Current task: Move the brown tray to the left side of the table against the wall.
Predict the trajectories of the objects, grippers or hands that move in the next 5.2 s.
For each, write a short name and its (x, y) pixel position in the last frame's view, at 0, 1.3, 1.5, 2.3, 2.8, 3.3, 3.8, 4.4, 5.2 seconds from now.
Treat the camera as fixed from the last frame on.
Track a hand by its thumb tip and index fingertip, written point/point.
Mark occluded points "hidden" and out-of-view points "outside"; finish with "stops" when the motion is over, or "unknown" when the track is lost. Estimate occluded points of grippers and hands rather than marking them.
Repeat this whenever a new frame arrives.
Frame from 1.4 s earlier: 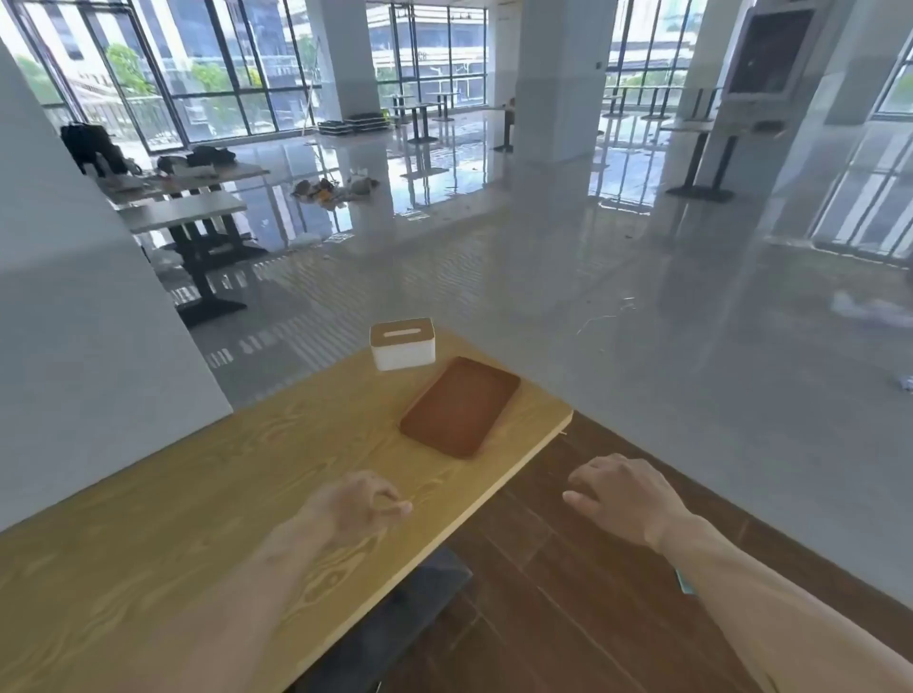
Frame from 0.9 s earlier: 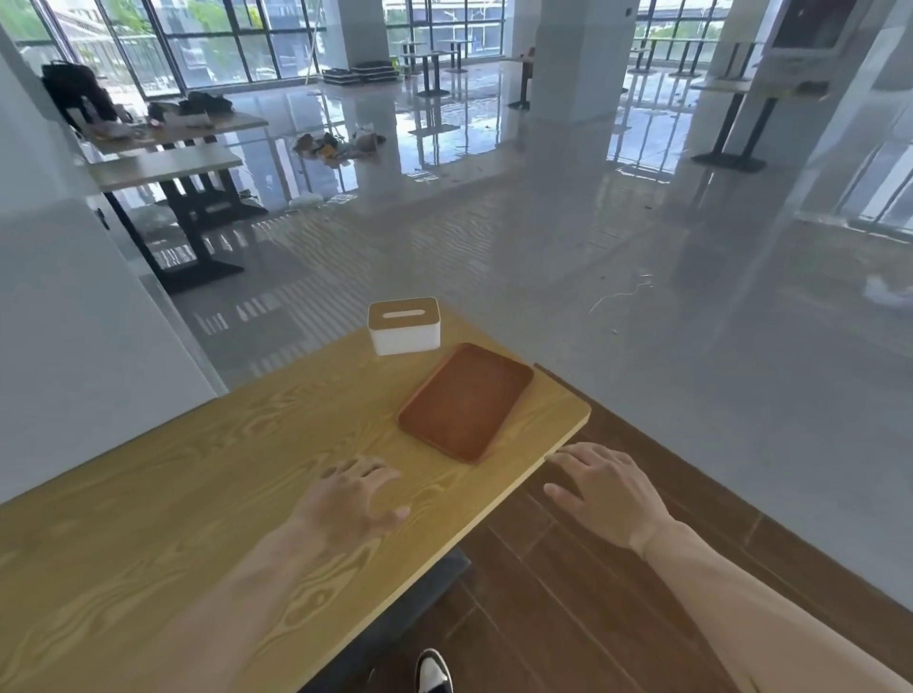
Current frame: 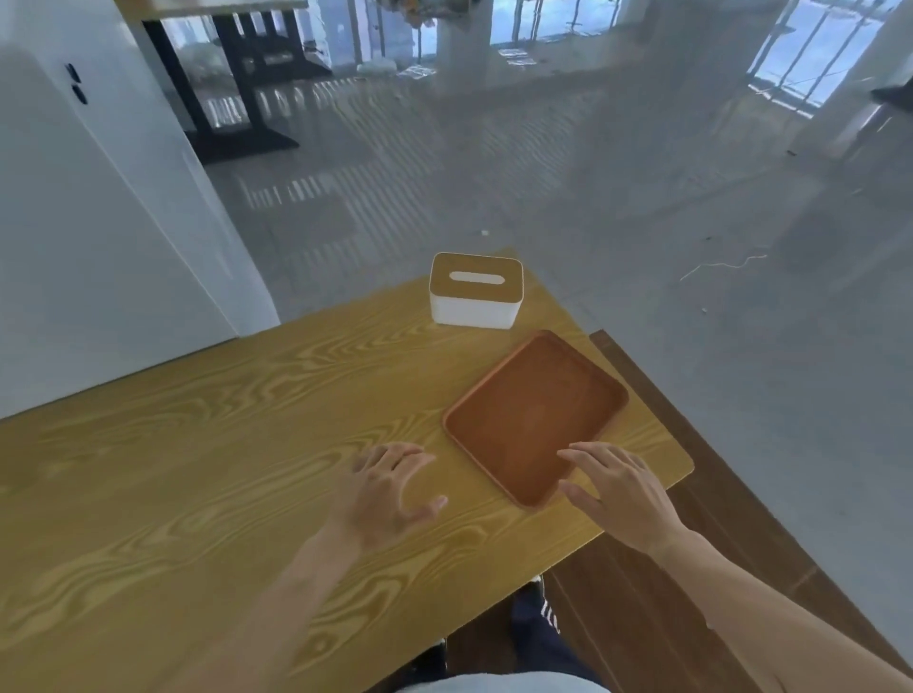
brown wooden tray: (536, 417) (538, 416) (533, 408) (348, 520) outside (107, 644) (170, 503) (175, 475) (176, 475)
left hand: (443, 495)/(432, 455) (465, 453)/(435, 415) (458, 455)/(427, 413) (247, 677)/(155, 647) outside outside (5, 587)/outside (32, 507)/(49, 464) (77, 507)/(43, 494)
right hand: (563, 483)/(564, 452) (602, 422)/(619, 384) (597, 416)/(609, 372) (439, 485)/(427, 415) (290, 637)/(267, 545) (246, 574)/(242, 492) (265, 503)/(297, 439) (262, 498)/(284, 460) (262, 507)/(288, 448)

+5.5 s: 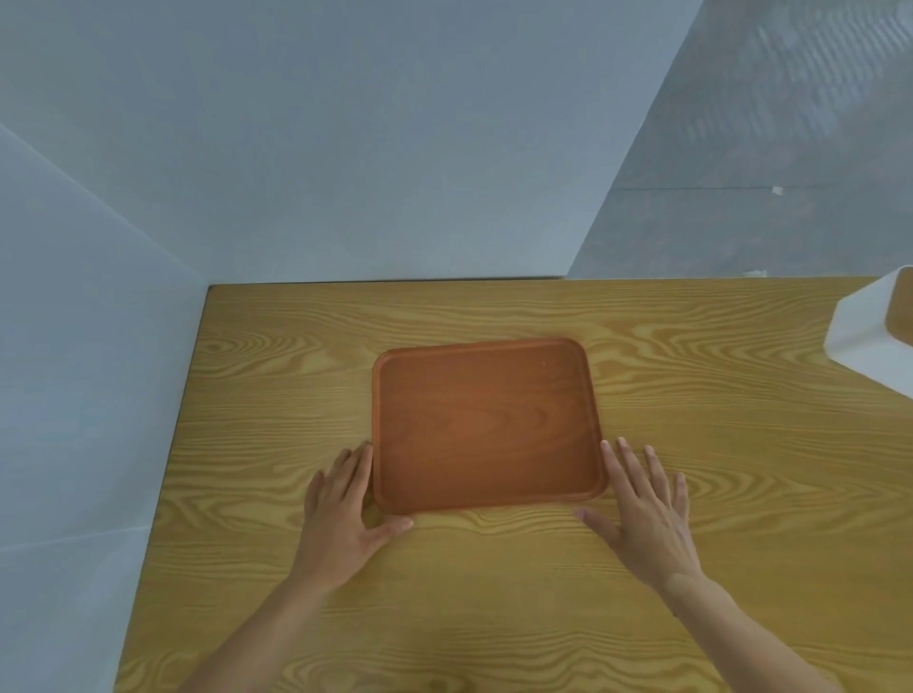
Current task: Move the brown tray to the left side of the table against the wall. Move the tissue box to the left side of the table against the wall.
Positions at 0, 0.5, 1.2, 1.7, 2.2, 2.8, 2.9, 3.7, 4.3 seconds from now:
brown wooden tray: (486, 424) (485, 403) (484, 345) stops
left hand: (412, 514)/(364, 442) (406, 486)/(367, 418) (405, 412)/(372, 357) (406, 415)/(375, 357) (502, 415)/(488, 393) outside/(879, 634) outside outside outside/(906, 339)
right hand: (579, 507)/(608, 443) (575, 481)/(603, 425) (566, 413)/(598, 362) (567, 411)/(599, 362) (665, 465)/(666, 445) outside outside outside outside

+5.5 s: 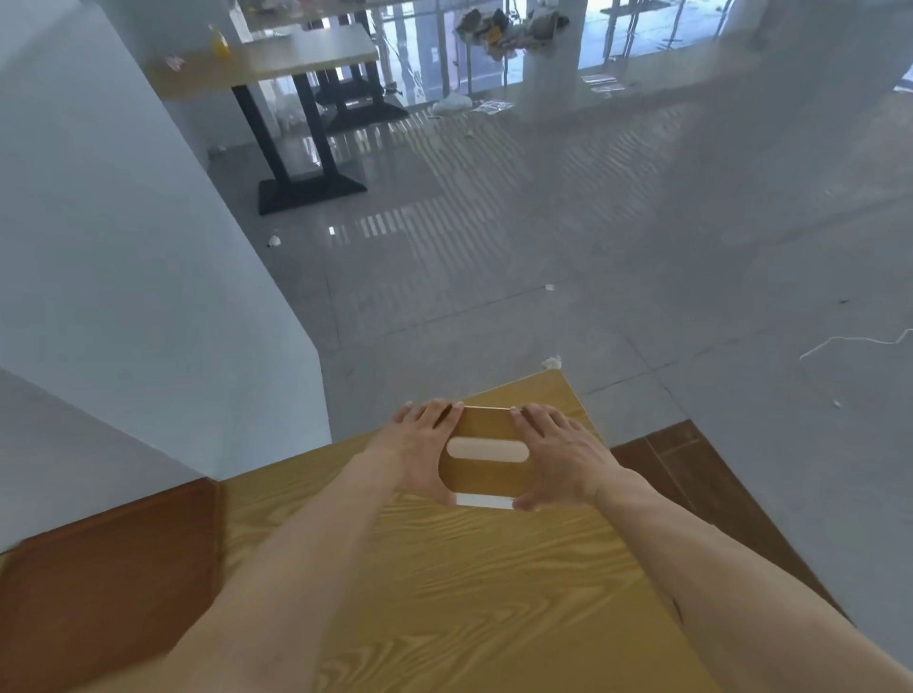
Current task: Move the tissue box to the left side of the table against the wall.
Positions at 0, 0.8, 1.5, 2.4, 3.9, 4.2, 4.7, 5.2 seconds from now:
white tissue box with wooden lid: (486, 456) (305, 618) outside outside outside outside outside outside
left hand: (459, 500)/(461, 401) outside/(209, 578) outside outside outside outside outside outside
right hand: (510, 503)/(514, 402) outside/(306, 536) outside outside outside outside outside outside

